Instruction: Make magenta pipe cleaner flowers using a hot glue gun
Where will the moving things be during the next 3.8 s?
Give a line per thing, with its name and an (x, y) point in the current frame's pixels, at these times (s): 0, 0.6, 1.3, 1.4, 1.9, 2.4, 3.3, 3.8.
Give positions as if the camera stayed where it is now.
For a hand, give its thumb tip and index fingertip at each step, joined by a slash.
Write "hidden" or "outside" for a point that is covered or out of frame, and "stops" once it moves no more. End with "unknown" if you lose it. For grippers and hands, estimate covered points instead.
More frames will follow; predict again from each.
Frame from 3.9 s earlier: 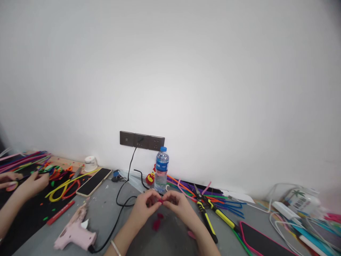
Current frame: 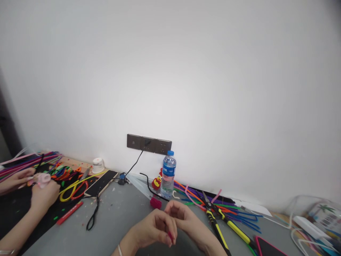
small bent magenta pipe cleaner piece: (170, 236) (160, 232) (160, 220) (162, 211) (168, 202) stops
left hand: (173, 244)/(174, 239) (160, 236)/(161, 235) (161, 224)/(162, 224) (162, 213)/(163, 213) (169, 204)/(166, 205) stops
right hand: (168, 223)/(167, 214) (167, 219)/(165, 214) (168, 209)/(164, 206) (170, 203)/(165, 202) (170, 203)/(167, 202) (168, 204)/(169, 205) (166, 208)/(168, 206) (166, 204)/(168, 205)

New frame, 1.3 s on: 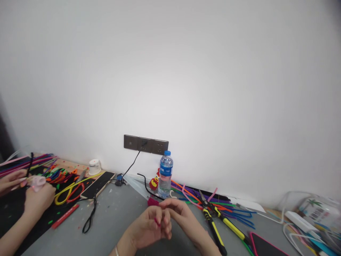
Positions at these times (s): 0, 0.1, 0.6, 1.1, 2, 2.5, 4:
small bent magenta pipe cleaner piece: (157, 221) (159, 212) (165, 203) (165, 203) (164, 204) (165, 203) (155, 192)
left hand: (157, 225)/(158, 225) (159, 214)/(160, 213) (166, 204)/(163, 205) (166, 204)/(164, 204) (165, 206)/(163, 206) (165, 203)/(164, 204) (156, 194)/(154, 190)
right hand: (165, 209)/(161, 206) (167, 204)/(162, 202) (167, 204)/(164, 202) (165, 205)/(166, 205) (163, 209)/(165, 207) (163, 205)/(166, 206) (173, 216)/(168, 212)

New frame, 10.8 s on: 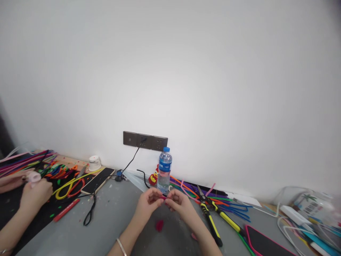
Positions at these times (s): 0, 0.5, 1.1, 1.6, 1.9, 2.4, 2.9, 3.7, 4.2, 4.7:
small bent magenta pipe cleaner piece: (164, 198) (163, 198) (155, 191) (164, 194) (162, 195) (162, 196) (163, 196) (164, 198) (158, 193) (167, 206)
left hand: (165, 201)/(162, 197) (163, 197)/(162, 200) (156, 189)/(155, 192) (161, 195)/(160, 193) (163, 197)/(161, 195) (163, 198)/(162, 194) (163, 197)/(160, 195) (163, 199)/(159, 194) (159, 197)/(159, 194) (165, 209)/(166, 206)
right hand: (165, 199)/(169, 201) (166, 197)/(169, 200) (169, 209)/(169, 209) (167, 195)/(168, 195) (165, 195)/(167, 196) (164, 196)/(167, 199) (164, 197)/(166, 200) (164, 199)/(165, 199) (175, 207)/(173, 207) (186, 216)/(183, 214)

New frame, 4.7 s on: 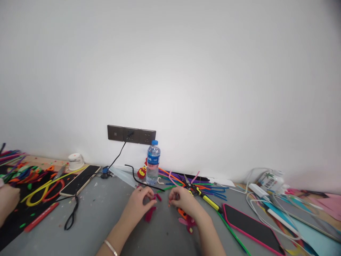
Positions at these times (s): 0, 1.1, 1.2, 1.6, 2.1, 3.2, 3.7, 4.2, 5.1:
small bent magenta pipe cleaner piece: (155, 198) (155, 206) (155, 206) (155, 206) (155, 206) (155, 207) (155, 207) (154, 206) (154, 201)
wide magenta pipe cleaner petal: (148, 216) (149, 217) (150, 217) (151, 217) (153, 218) (153, 216) (154, 217) (155, 216) (153, 207)
left hand: (154, 201)/(154, 198) (144, 220)/(150, 217) (144, 221)/(151, 217) (146, 217)/(152, 219) (150, 217)/(155, 221) (149, 221)/(153, 213) (151, 215)/(153, 211) (147, 209)/(151, 211) (145, 201)/(148, 203)
right hand: (173, 203)/(170, 202) (169, 186)/(168, 189) (168, 186)/(167, 189) (166, 188)/(165, 190) (164, 192)/(163, 195) (159, 208)/(157, 208) (159, 212)/(157, 213) (161, 217)/(157, 213) (160, 203)/(158, 203)

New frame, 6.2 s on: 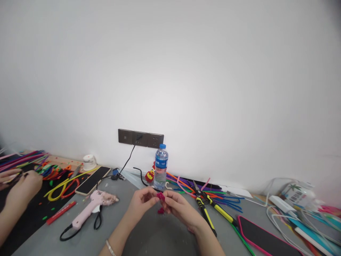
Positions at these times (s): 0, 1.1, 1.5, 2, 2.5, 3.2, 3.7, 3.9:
pink hot glue gun: (96, 201) (96, 201) (98, 201) (107, 190) (177, 172) (181, 184) (173, 190) (172, 190)
small bent magenta pipe cleaner piece: (161, 197) (156, 189) (160, 192) (165, 199) (158, 194) (147, 187) (143, 189) (144, 189)
left hand: (159, 197)/(157, 199) (155, 189)/(154, 193) (159, 193)/(157, 196) (162, 198)/(161, 201) unknown
right hand: (165, 198)/(164, 203) (74, 237)/(75, 222) (79, 222)/(80, 218) (92, 236)/(93, 221) (182, 194)/(182, 196) (181, 195)/(169, 195) (169, 199)/(162, 205) (168, 199)/(163, 208)

